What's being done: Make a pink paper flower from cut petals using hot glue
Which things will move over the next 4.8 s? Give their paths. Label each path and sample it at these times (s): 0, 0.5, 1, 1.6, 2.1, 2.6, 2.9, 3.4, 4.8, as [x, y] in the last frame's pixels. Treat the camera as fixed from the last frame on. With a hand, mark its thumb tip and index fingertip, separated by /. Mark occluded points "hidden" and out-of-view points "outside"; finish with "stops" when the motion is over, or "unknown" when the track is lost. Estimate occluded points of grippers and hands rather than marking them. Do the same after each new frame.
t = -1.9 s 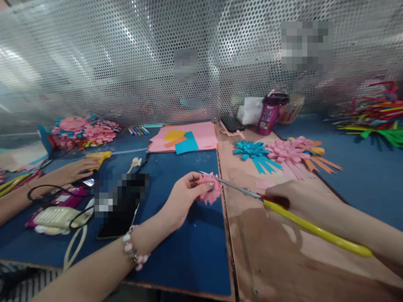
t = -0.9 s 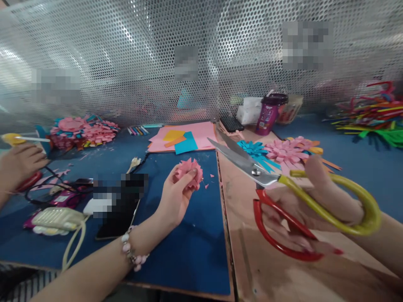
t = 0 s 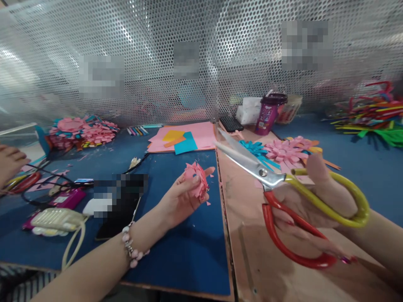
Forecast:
small pink paper flower: [197, 180] [204, 181] [201, 179] [204, 182] [202, 181] [193, 174] [161, 157] [142, 151] [156, 154]
large scissors with yellow and red handles: [276, 180] [262, 191] [260, 197] [259, 199] [254, 198] [246, 177] [219, 176] [157, 209] [167, 200]
left hand: [202, 177]/[201, 175] [210, 179]/[208, 177] [207, 175]/[205, 176] [209, 179]/[207, 178] [209, 179]/[207, 178] [199, 171]/[194, 174] [164, 151]/[161, 156] [146, 147]/[147, 149] [164, 152]/[163, 150]
right hand: [306, 153]/[288, 223] [253, 194]/[272, 204] [257, 197]/[269, 210] [257, 199]/[268, 211] [255, 199]/[263, 211] [247, 180]/[256, 187] [222, 183]/[236, 194] [143, 212]/[152, 206] [210, 170]/[212, 159]

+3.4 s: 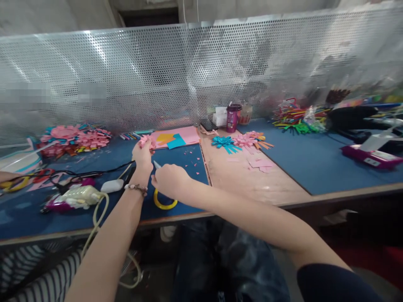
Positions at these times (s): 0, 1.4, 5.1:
small pink paper flower: [147, 143] [157, 146] [201, 153]
large scissors with yellow and red handles: [161, 183] [167, 180] [221, 140]
left hand: [151, 139]/[150, 142] [163, 143]/[162, 143] [205, 152]/[204, 152]
right hand: [156, 176]/[160, 176] [197, 155]/[198, 148] [218, 149]/[221, 149]

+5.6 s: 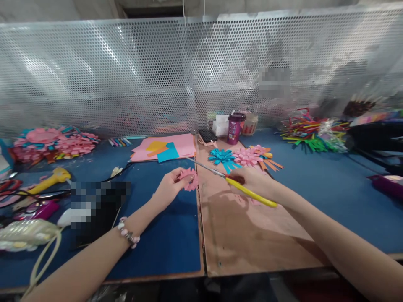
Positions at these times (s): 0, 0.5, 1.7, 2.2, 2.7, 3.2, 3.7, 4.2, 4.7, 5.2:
large scissors with yellow and red handles: [227, 178] [230, 182] [230, 186] [230, 186] [229, 181] [224, 167] [229, 178] [233, 181] [233, 184] [232, 185]
right hand: [232, 184]/[232, 187] [237, 188]/[239, 194] [238, 193]/[239, 199] [240, 193]/[242, 198] [235, 186]/[241, 191] [221, 178]/[224, 175] [230, 180]/[233, 186] [234, 188]/[237, 190] [239, 190]/[240, 196] [237, 191]/[240, 196]

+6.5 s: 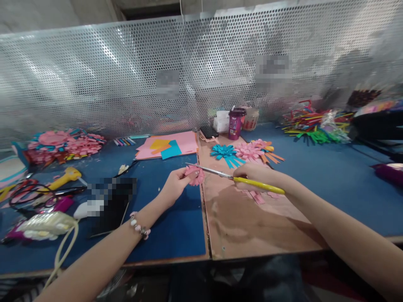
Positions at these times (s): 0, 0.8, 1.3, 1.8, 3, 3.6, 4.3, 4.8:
large scissors with yellow and red handles: [234, 178] [234, 179] [232, 168] [236, 163] [234, 179] stops
right hand: [241, 183]/[242, 189] [240, 184]/[243, 188] [233, 171]/[241, 175] [228, 168]/[236, 170] [239, 181]/[242, 186] [241, 182]/[243, 189] [239, 185]/[243, 192] [237, 181]/[244, 188]

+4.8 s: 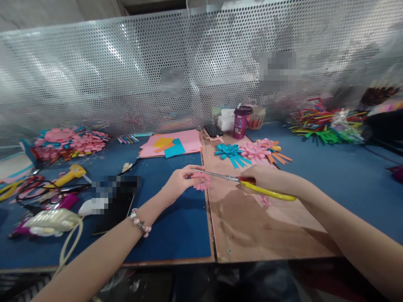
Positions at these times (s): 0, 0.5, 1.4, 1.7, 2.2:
small pink paper flower: [201, 180] [161, 154] [150, 166] [166, 168] [180, 179]
large scissors with yellow and red handles: [241, 181] [226, 164] [178, 195] [181, 192] [181, 192]
left hand: [205, 180]/[206, 178] [163, 147]/[175, 155] [156, 157]/[171, 168] [166, 166]/[175, 173] [179, 179]/[181, 183]
right hand: [243, 182]/[250, 189] [225, 176]/[227, 178] [190, 200]/[182, 203] [195, 176]/[192, 171] [255, 186]/[240, 183]

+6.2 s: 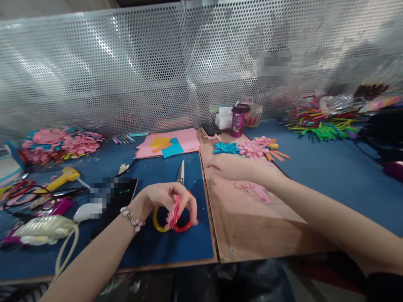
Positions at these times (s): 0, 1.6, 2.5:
small pink paper flower: hidden [182, 162] [191, 171]
large scissors with yellow and red handles: [178, 193] [206, 183] [211, 163]

